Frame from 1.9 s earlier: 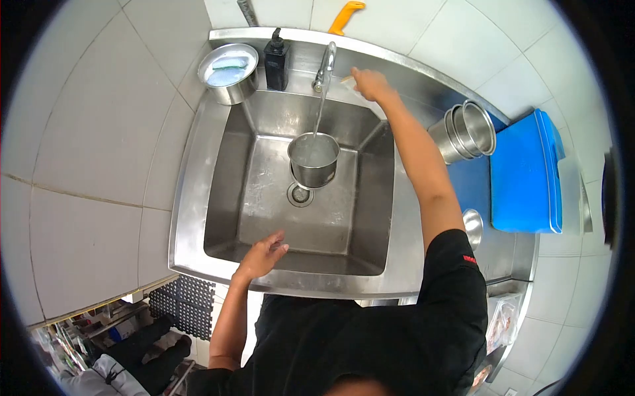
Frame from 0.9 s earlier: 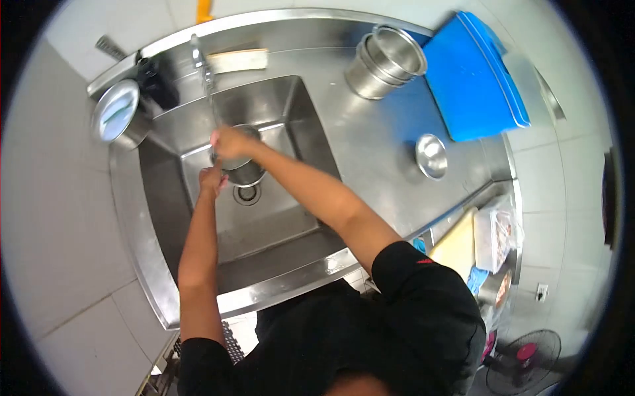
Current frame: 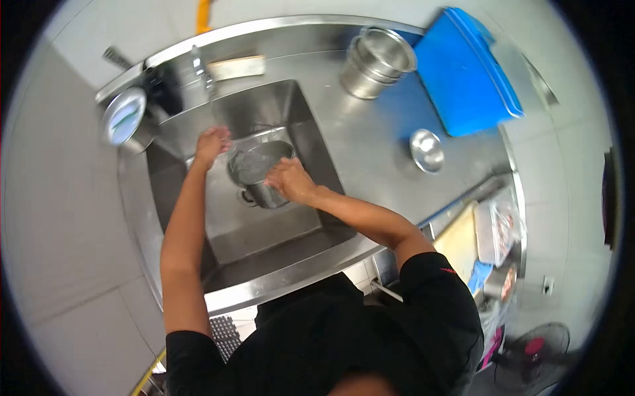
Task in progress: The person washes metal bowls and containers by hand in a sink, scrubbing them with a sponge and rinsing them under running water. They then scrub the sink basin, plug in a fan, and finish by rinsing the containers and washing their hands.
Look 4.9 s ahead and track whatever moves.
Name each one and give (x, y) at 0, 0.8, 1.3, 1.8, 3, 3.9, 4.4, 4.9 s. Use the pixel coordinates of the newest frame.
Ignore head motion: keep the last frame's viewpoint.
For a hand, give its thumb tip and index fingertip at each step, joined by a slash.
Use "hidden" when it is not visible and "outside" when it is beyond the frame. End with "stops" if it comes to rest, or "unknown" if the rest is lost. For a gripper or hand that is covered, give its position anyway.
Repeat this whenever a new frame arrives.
large steel pot: (263, 173) (423, 115) (422, 110) (381, 117) (232, 135) (235, 126) (264, 126) (255, 148)
stack of small steel containers: (378, 62) (378, 62) (333, 68) (217, 186) (216, 209) stops
left hand: (222, 130)/(227, 129) (364, 54)/(345, 64) (316, 74)/(313, 77) (201, 208)/(199, 204) (197, 153)/(191, 148) (213, 132)/(205, 136) (236, 129)/(234, 130) (231, 169)/(228, 168)
right hand: (271, 183)/(271, 182) (438, 106)/(440, 108) (427, 96)/(431, 94) (371, 112)/(380, 99) (203, 119)/(214, 118) (215, 156)/(209, 153) (233, 124)/(232, 123) (245, 124)/(253, 127)

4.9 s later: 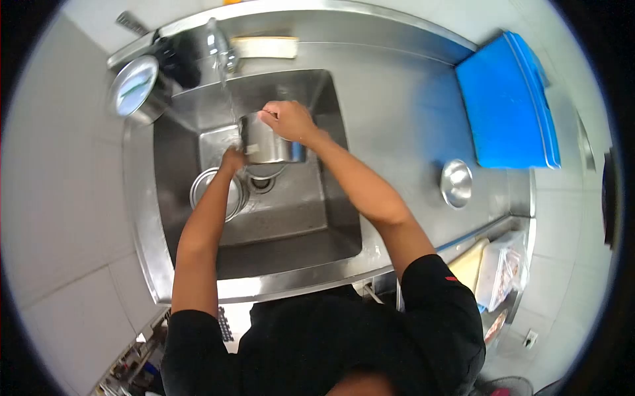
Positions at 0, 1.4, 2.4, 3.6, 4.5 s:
large steel pot: (272, 139) (358, 53) stops
large steel pot: (264, 169) (278, 156) (279, 156) (288, 151) (418, 89)
large steel pot: hidden hidden (267, 179) hidden (262, 145)
left hand: (245, 151)/(241, 149) (257, 156)/(253, 155) (256, 154)/(249, 151) (287, 195)/(283, 189) (248, 119)/(249, 128)
right hand: (262, 116)/(271, 119) (295, 156)/(303, 152) (299, 168)/(302, 166) (311, 114)/(313, 132) (271, 96)/(272, 85)

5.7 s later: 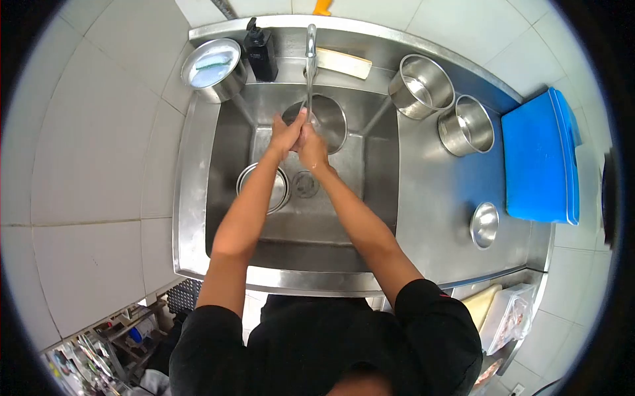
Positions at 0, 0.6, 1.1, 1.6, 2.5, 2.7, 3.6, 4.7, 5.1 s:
large steel pot: (422, 87) (422, 87) (422, 87) (422, 87) (420, 93) (405, 98) (325, 128) (323, 135) (336, 122)
large steel pot: (317, 125) (321, 134) (334, 163) (318, 174) (505, 123) (494, 121) (476, 122) stops
left hand: (297, 110)/(290, 118) (309, 114)/(311, 108) (297, 127)/(295, 135) (297, 109)/(300, 106) (421, 115)/(418, 110) (409, 117)/(403, 111) (304, 106)/(295, 105) (310, 114)/(318, 107) (309, 110)/(310, 100)
right hand: (300, 134)/(301, 128) (312, 107)/(310, 110) (325, 153)/(330, 152) (334, 131)/(330, 135) (503, 130)/(507, 131) (488, 131)/(492, 133) (306, 104)/(321, 109) (296, 151)/(294, 148) (310, 119)/(308, 127)

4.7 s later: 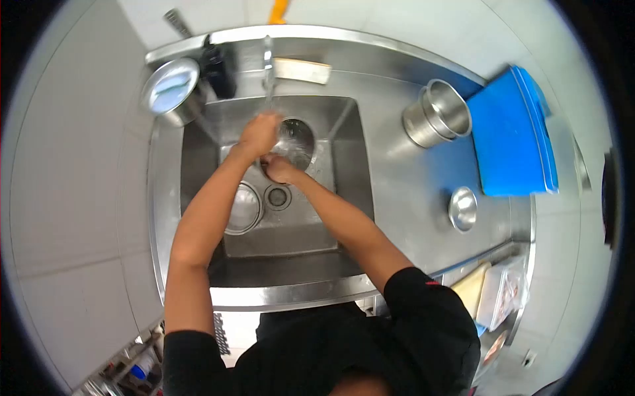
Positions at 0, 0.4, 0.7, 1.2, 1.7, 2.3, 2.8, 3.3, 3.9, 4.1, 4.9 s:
large steel pot: (289, 147) (300, 131) (288, 155) (290, 159) (311, 153) (466, 96) (453, 99) stops
stack of small steel containers: (241, 208) (241, 208) (241, 208) (242, 209) (267, 230) (284, 203) (282, 180) (284, 178) (281, 191) stops
left hand: (273, 127)/(281, 119) (271, 122)/(272, 113) (249, 136)/(256, 142) (231, 198)/(221, 183) (249, 216)/(241, 212) (262, 202)/(250, 201) (263, 183)/(261, 188) (262, 183)/(260, 187) (273, 154)/(264, 154) (274, 152)/(265, 152) (296, 128)/(285, 136)
right hand: (264, 166)/(261, 163) (274, 132)/(273, 140) (278, 140)/(281, 137) (293, 126)/(297, 130) (336, 153)/(336, 158) (470, 95)/(475, 103) (439, 99)/(445, 100) (295, 173)/(307, 169) (316, 154)/(322, 153) (312, 145)/(317, 147) (300, 144)/(302, 152)

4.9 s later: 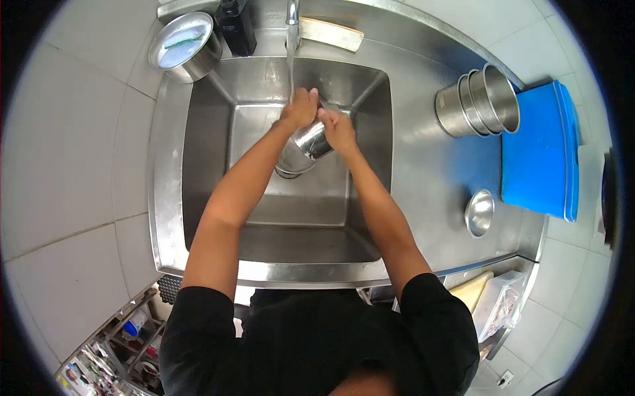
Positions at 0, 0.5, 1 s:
small steel container: (315, 136) (307, 120) (296, 143)
left hand: (317, 95)/(305, 101) (268, 120)/(276, 132) (271, 120)/(264, 128)
right hand: (320, 113)/(321, 121) (313, 99)/(319, 104) (288, 106)/(297, 104)

